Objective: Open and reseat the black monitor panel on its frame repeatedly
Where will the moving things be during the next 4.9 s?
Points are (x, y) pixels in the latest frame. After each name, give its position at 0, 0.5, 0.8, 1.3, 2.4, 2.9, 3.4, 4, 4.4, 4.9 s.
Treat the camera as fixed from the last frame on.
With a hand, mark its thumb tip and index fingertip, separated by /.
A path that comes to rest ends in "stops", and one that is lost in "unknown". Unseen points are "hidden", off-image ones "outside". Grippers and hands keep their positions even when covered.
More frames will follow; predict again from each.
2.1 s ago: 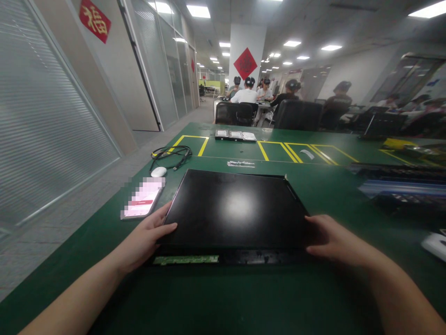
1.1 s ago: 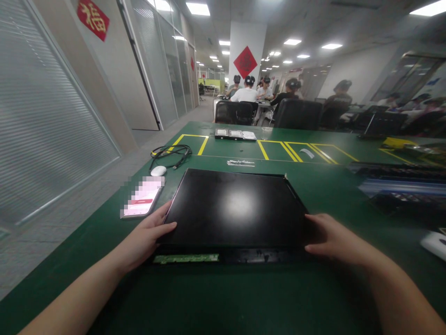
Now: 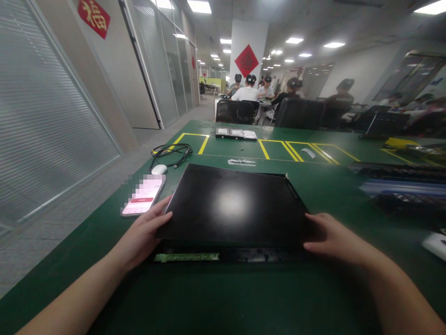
left hand: (178, 213)/(178, 196) (175, 212)/(176, 200) (178, 214)/(179, 206) (179, 217)/(179, 207) (167, 247)/(177, 225) (162, 247)/(174, 228) (162, 247)/(174, 226) (169, 247)/(177, 226) stops
right hand: (304, 242)/(301, 215) (304, 243)/(300, 215) (303, 242)/(302, 215) (303, 243)/(302, 215) (304, 243)/(304, 215) (303, 222)/(303, 219) stops

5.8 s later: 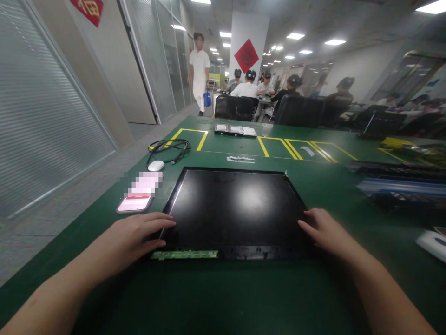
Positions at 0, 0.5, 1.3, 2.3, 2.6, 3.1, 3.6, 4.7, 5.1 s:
left hand: (165, 242)/(176, 226) (170, 232)/(176, 219) (163, 220)/(171, 205) (167, 213)/(164, 200) (165, 212)/(163, 201) (168, 213)/(165, 200) (170, 212)/(170, 204) (172, 216)/(173, 209) (166, 212)/(170, 201)
right hand: (300, 220)/(302, 216) (306, 220)/(302, 216) stops

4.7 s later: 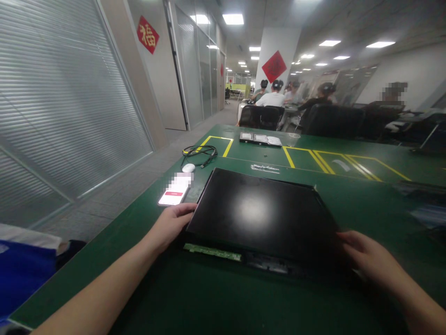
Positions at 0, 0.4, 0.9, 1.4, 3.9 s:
black monitor panel: (261, 213) (262, 209) (258, 208) (260, 196) (387, 222)
left hand: (204, 215)/(204, 209) (201, 210)/(203, 201) (203, 213)/(200, 202) (195, 207)/(194, 192) (204, 261)/(221, 250)

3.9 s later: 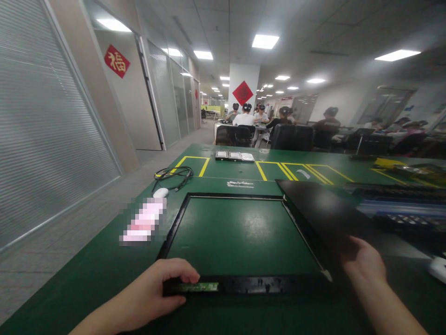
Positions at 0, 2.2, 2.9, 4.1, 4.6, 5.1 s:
black monitor panel: (341, 221) (249, 231) (224, 227) (227, 225) (228, 227) (230, 227)
left hand: (176, 303)/(196, 284) (156, 238)/(164, 220) (139, 234)/(153, 211) (163, 242)/(173, 221) (164, 241)/(174, 219) (170, 240)/(178, 220)
right hand: (346, 238)/(353, 232) (324, 243)/(323, 235) (304, 244)/(293, 234) (309, 234)/(307, 229) (310, 234)/(309, 231) (308, 238)/(307, 234)

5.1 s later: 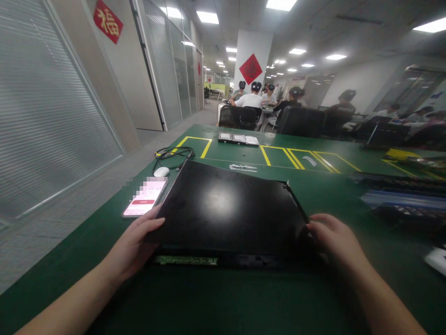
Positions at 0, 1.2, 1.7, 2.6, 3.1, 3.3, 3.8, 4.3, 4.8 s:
right hand: (309, 223)/(308, 220) (308, 225)/(306, 228) stops

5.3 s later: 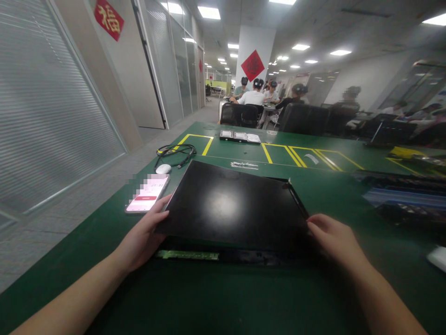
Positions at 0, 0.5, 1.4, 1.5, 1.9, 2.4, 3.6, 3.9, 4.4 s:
black monitor panel: (236, 205) (236, 206) (239, 202) (239, 201) (242, 200) (245, 199) (245, 200) (243, 202) (243, 203)
left hand: (172, 209)/(179, 193) (175, 216)/(177, 197) (174, 220)/(173, 200) (174, 220)/(174, 200) (174, 225)/(173, 204) (177, 225)/(174, 204) (181, 225)/(175, 206) (182, 224)/(176, 204) (178, 222)/(176, 202)
right hand: (309, 222)/(306, 225) (308, 222)/(306, 225) (309, 219)/(310, 210) (308, 219)/(309, 209) (303, 219)/(308, 208) stops

